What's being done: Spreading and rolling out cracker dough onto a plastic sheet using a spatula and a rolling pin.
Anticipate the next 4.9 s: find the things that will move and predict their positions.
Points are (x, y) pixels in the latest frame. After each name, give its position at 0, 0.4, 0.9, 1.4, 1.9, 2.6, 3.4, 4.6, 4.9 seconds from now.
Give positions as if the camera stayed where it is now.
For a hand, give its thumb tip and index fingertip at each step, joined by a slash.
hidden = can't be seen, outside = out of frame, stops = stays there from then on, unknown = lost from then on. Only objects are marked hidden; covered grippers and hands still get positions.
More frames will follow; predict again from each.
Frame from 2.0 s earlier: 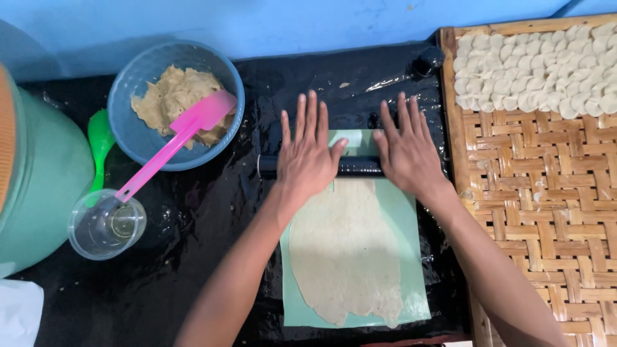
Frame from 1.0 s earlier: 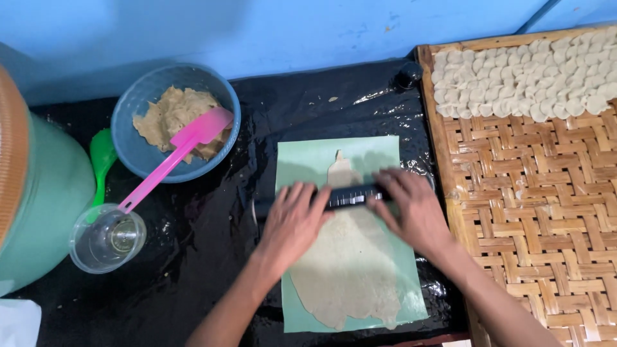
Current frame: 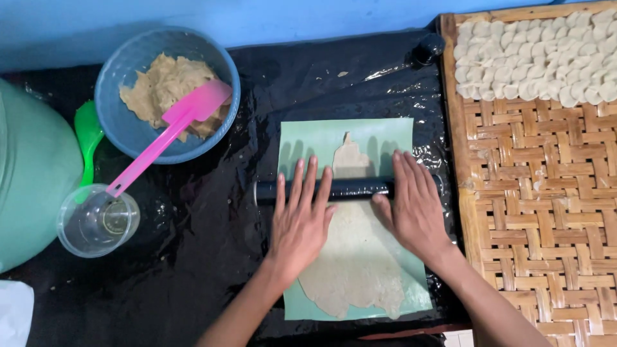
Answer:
black rolling pin: (347, 189) (346, 145) (350, 154) (256, 168) (249, 178) stops
pink spatula: (175, 129) (175, 129) (175, 129) (175, 129) (189, 147) (157, 107) (169, 108) (245, 150) (328, 211)
small lump of dough: hidden hidden hidden hidden hidden hidden hidden (294, 93) (375, 184)
left hand: (332, 207)/(328, 169) (338, 116)/(316, 82) (332, 169)/(330, 139) (265, 182)/(240, 168) (203, 151)/(186, 135) (178, 96)/(181, 100) (189, 93)/(187, 97) (252, 148)/(244, 148) (328, 214)/(336, 195)
right hand: (375, 195)/(397, 153) (382, 104)/(394, 80) (381, 111)/(387, 114) (386, 127)/(390, 120) (391, 117)/(395, 112) (387, 115)/(391, 110) (385, 113)/(391, 109) (388, 97)/(394, 95) (389, 98)/(396, 96)

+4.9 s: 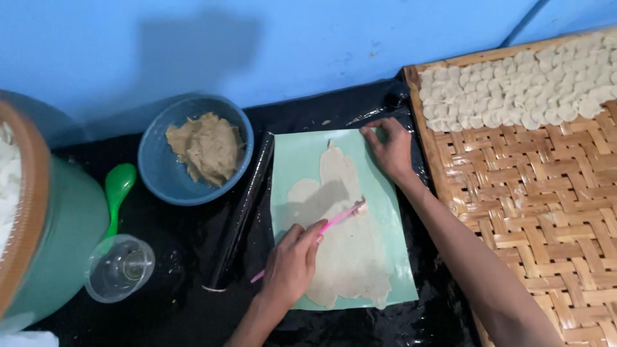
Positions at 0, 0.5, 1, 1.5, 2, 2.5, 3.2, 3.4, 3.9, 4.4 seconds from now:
pink spatula: (316, 234) (317, 235) (323, 246) (249, 211) (160, 196) stops
small lump of dough: (359, 206) (374, 221) (374, 226) (366, 224) stops
left hand: (318, 238)/(323, 220) (310, 251)/(340, 223) (323, 265)/(348, 230) (252, 221)/(255, 188) (191, 201)/(183, 185) (362, 240)/(369, 230) (367, 235)/(370, 233) (367, 233)/(367, 231) (359, 227)/(358, 225) (222, 227)/(216, 229)

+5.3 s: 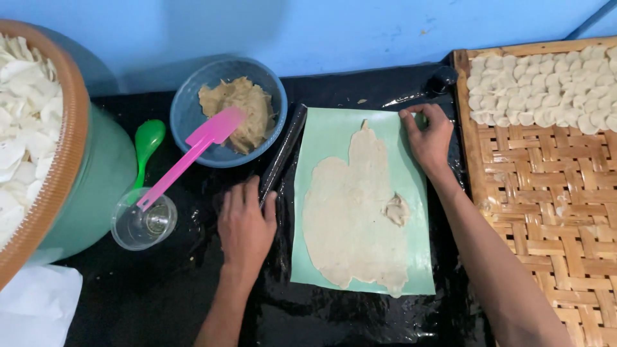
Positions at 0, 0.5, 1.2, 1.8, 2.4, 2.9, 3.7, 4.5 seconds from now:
black rolling pin: (268, 183) (281, 189) (338, 214) (354, 210) (360, 238) (361, 202) (363, 189) (360, 239)
left hand: (264, 191)/(248, 172) (287, 219)/(254, 199) (320, 235)/(316, 203) (352, 240)/(342, 194) (356, 252)/(356, 223) (365, 215)/(356, 179) (365, 204)/(360, 175) (353, 262)/(354, 232)
right hand: (401, 113)/(409, 111) (399, 112)/(406, 111) (425, 112)/(416, 109) (405, 207)/(414, 173) (415, 256)/(417, 231) (404, 205)/(408, 174) (420, 158)/(419, 148) (410, 270)/(417, 238)

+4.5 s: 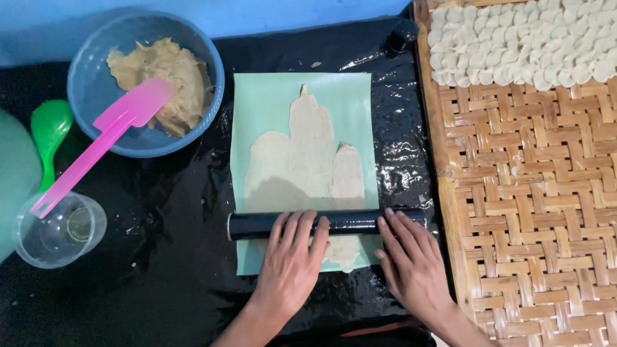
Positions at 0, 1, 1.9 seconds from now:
black rolling pin: (328, 223) (336, 235) (353, 223)
left hand: (323, 246)/(322, 214) (318, 263)/(322, 232) (339, 237)/(329, 202)
right hand: (381, 247)/(385, 214) (377, 256)/(382, 219) (385, 237)/(390, 202)

